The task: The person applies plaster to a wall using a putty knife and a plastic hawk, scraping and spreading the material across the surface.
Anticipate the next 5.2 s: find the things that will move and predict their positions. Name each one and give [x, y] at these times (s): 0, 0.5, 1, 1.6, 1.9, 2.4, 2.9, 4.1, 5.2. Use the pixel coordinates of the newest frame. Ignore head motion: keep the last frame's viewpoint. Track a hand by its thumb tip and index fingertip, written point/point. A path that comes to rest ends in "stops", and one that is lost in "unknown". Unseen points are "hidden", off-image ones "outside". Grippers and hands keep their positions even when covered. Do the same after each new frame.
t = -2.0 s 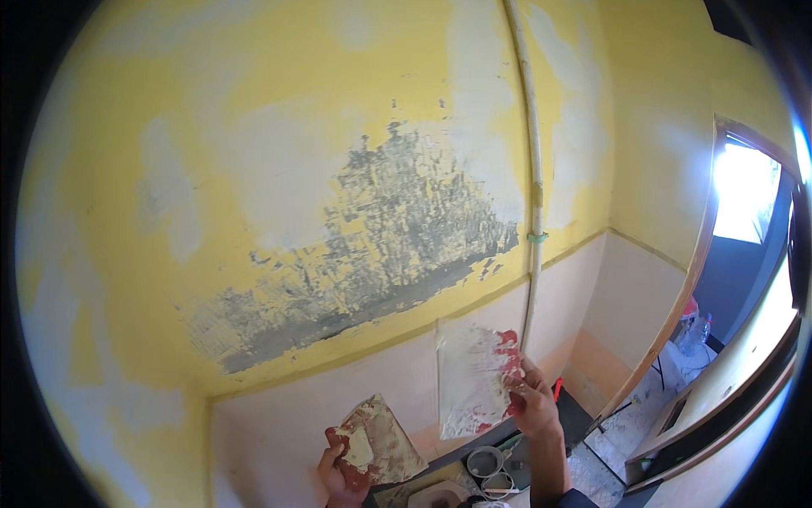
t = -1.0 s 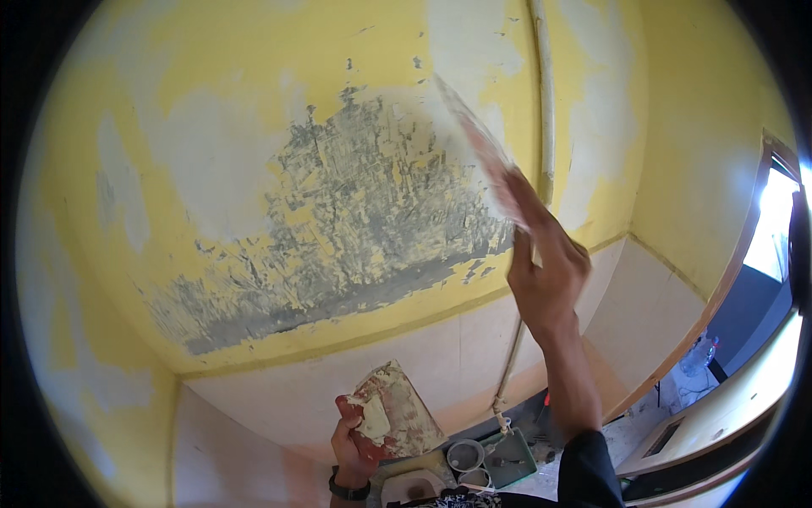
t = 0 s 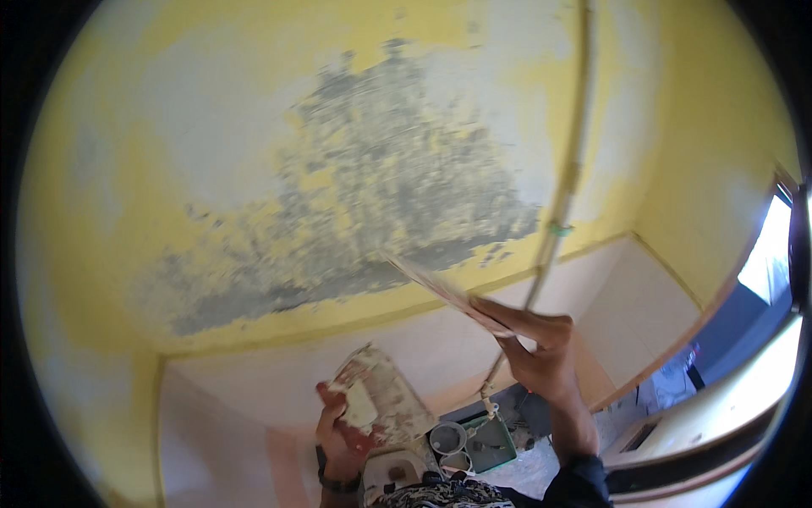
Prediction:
red plastic scraper with plaster lump: [374, 400] [354, 402] [349, 417] [320, 414] [303, 414] [287, 415] [279, 413] [277, 412] [299, 442]
red plastic putty knife with plaster-coated blade: [454, 297] [426, 395] [431, 366] [405, 402] [405, 193] [323, 215] [310, 208] [369, 391] [347, 420]
left hand: [346, 405]/[352, 382] [328, 407]/[329, 383] [304, 406]/[321, 393] [291, 408]/[302, 394] [274, 410]/[279, 394] [260, 415]/[270, 396] [250, 413]/[260, 390] [243, 409]/[256, 391] [268, 403]/[297, 398]
right hand: [499, 331]/[479, 302] [472, 406]/[453, 394] [454, 335]/[437, 299] [416, 378]/[399, 360] [445, 242]/[469, 194] [365, 253]/[321, 239] [353, 245]/[307, 230] [401, 410]/[382, 383] [355, 397]/[348, 384]

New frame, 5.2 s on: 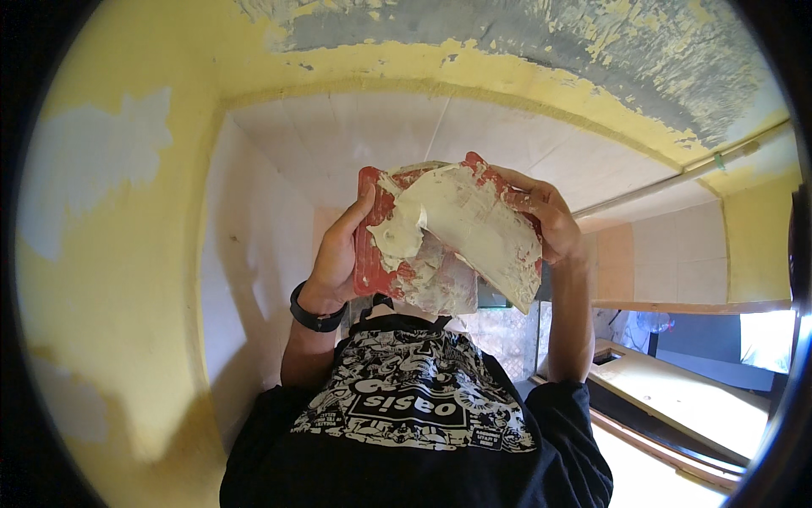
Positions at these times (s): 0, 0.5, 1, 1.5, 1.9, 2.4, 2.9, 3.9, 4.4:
red plastic scraper with plaster lump: [403, 254] [406, 230] [399, 223] [394, 224] [388, 222] [382, 226] [389, 220] [420, 225] [381, 221]
red plastic putty knife with plaster-coated blade: [475, 226] [636, 145] hidden hidden hidden hidden [713, 23] hidden [459, 211]
left hand: [364, 185]/[408, 181] [335, 179]/[394, 172] [336, 178]/[375, 183] [332, 184]/[344, 192] [321, 183]/[335, 201] [316, 194]/[341, 181] [320, 187]/[348, 174] [355, 191]/[365, 185] [324, 200]/[352, 179]
right hand: [507, 198]/[485, 174] [681, 171]/[684, 127] [701, 62]/outside unknown

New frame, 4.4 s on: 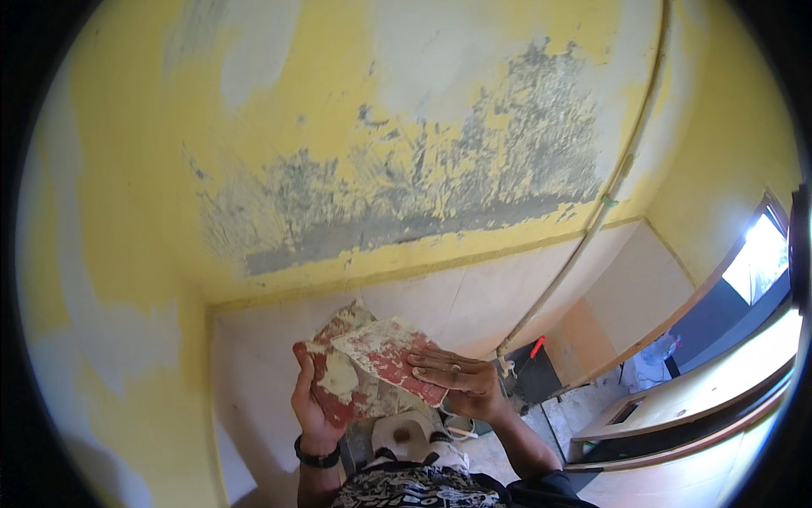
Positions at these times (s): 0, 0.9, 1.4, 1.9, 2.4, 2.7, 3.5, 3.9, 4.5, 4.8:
red plastic scraper with plaster lump: [345, 371] [353, 380] [355, 386] [349, 383] [352, 382] [364, 382] [375, 370] [454, 365] [516, 348] [536, 347]
red plastic putty knife with plaster-coated blade: [393, 356] [430, 382] [502, 92] [493, 121] [445, 236] [464, 68] [426, 383] [548, 363] [581, 352] [585, 374]
left hand: [309, 363]/[323, 349] [318, 358]/[341, 348] [316, 375]/[324, 362] [314, 371]/[322, 357] [313, 372]/[322, 358] [324, 374]/[326, 363] [347, 365]/[361, 349] [411, 344]/[434, 334] [499, 318]/[509, 322] [525, 325]/[534, 325]
right hand: [450, 384]/[421, 368] [437, 352]/[413, 332] [540, 168]/[535, 127] [513, 182]/[487, 146] [464, 275]/[443, 252] [483, 136]/[451, 98] [459, 412]/[443, 398] [577, 357]/[574, 344] [591, 334]/[580, 317] [593, 359]/[578, 345]

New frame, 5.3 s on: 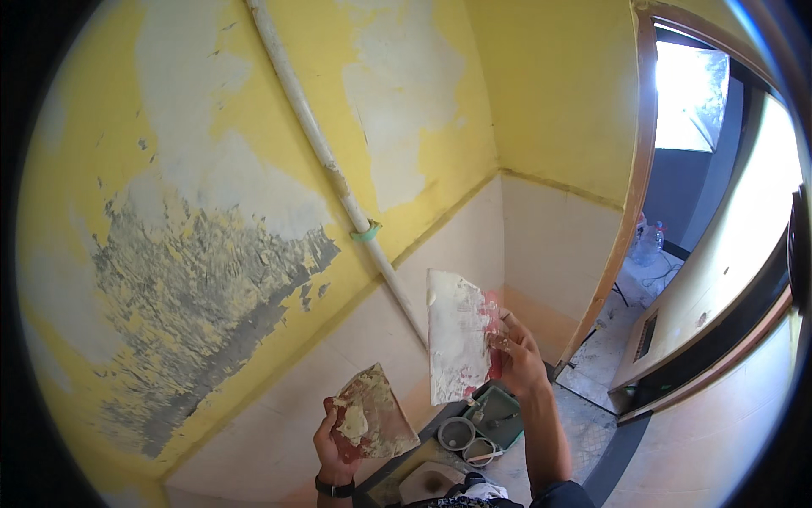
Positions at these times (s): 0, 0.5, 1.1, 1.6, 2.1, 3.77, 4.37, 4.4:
red plastic scraper with plaster lump: [369, 415] [358, 417] [365, 406] [396, 398] [394, 411] [432, 372] stops
red plastic putty knife with plaster-coated blade: [462, 335] [463, 350] [473, 346] [513, 178] [484, 138] [470, 391] [511, 370] [508, 369]
left hand: [334, 409]/[340, 399] [326, 412]/[331, 404] [333, 405]/[337, 386] [364, 390]/[385, 380] [366, 401]/[383, 390] [413, 364]/[435, 358] [408, 351]/[428, 351] [409, 351]/[429, 351]
right hand: [491, 339]/[487, 317] [490, 358]/[486, 335] [498, 354]/[500, 334] [522, 195]/[529, 172] [489, 164]/[489, 137] [484, 414]/[477, 395] [542, 360]/[551, 329] [538, 359]/[545, 328]

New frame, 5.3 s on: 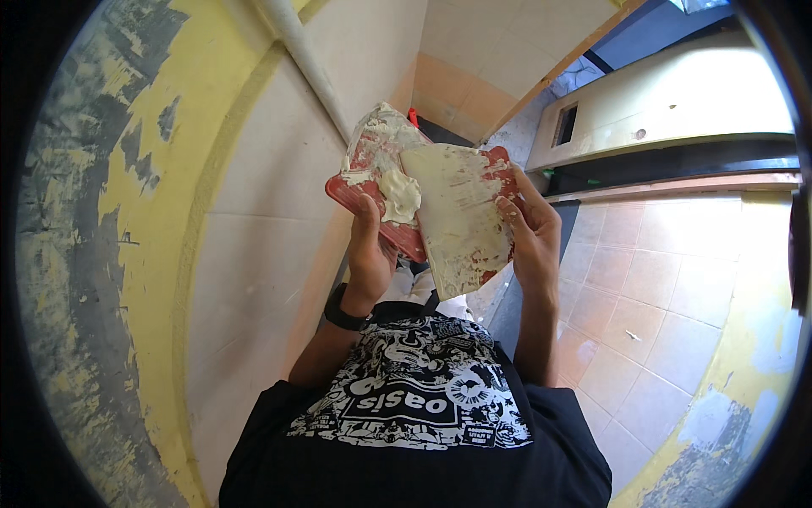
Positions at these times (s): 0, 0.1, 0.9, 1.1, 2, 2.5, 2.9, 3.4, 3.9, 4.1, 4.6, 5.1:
red plastic scraper with plaster lump: [378, 178] [382, 181] [389, 183] [389, 182] [399, 183] [402, 186] [398, 185] [398, 189] [401, 182] [408, 180] [428, 197] [413, 196]
red plastic putty knife with plaster-coated blade: [462, 216] [457, 218] [475, 188] [501, 169] hidden hidden hidden hidden outside [518, 69] [587, 135] [526, 188]
left hand: [361, 197]/[390, 169] [369, 202]/[400, 174] [345, 178]/[387, 156] [344, 174]/[388, 149] [350, 182]/[383, 155] [350, 185]/[386, 163] [345, 184]/[380, 159] [343, 188]/[374, 162] [344, 184]/[375, 152] [339, 183]/[366, 143] [336, 199]/[369, 146] [359, 180]/[393, 146]
right hand: [502, 200]/[509, 166] [500, 201]/[502, 170] [515, 209]/[511, 176] [536, 206]/[540, 168] unknown

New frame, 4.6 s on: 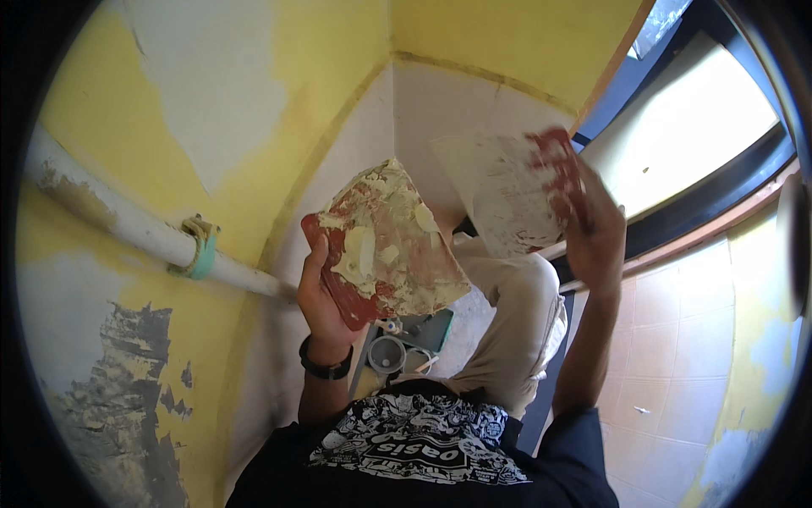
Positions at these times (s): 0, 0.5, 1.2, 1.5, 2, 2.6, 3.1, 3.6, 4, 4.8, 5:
red plastic scraper with plaster lump: [383, 248] [376, 251] [380, 231] [382, 243] [381, 248] [380, 249] [378, 236] [389, 235] [391, 255] [374, 241] [379, 257]
red plastic putty knife with plaster-coated blade: [514, 190] [475, 250] [421, 34] outside outside outside [469, 91] [521, 223] [501, 220] [418, 30] [390, 24]
left hand: [314, 238]/[344, 207] [334, 232]/[364, 212] [333, 235]/[356, 206] [340, 249]/[367, 230] [334, 249]/[360, 233] [337, 252]/[362, 234] [328, 233]/[359, 211] [323, 229]/[352, 201] [335, 223]/[366, 206] [336, 242]/[355, 221] [342, 261]/[360, 242]
right hand: [553, 196]/[560, 155] [500, 208]/[481, 181] [451, 45]/[468, 27] [384, 22]/outside [414, 1]/outside outside [505, 115]/[496, 101] [559, 248]/[550, 220] [525, 182]/[510, 143] [433, 47]/[452, 26] [405, 50]/[418, 23]

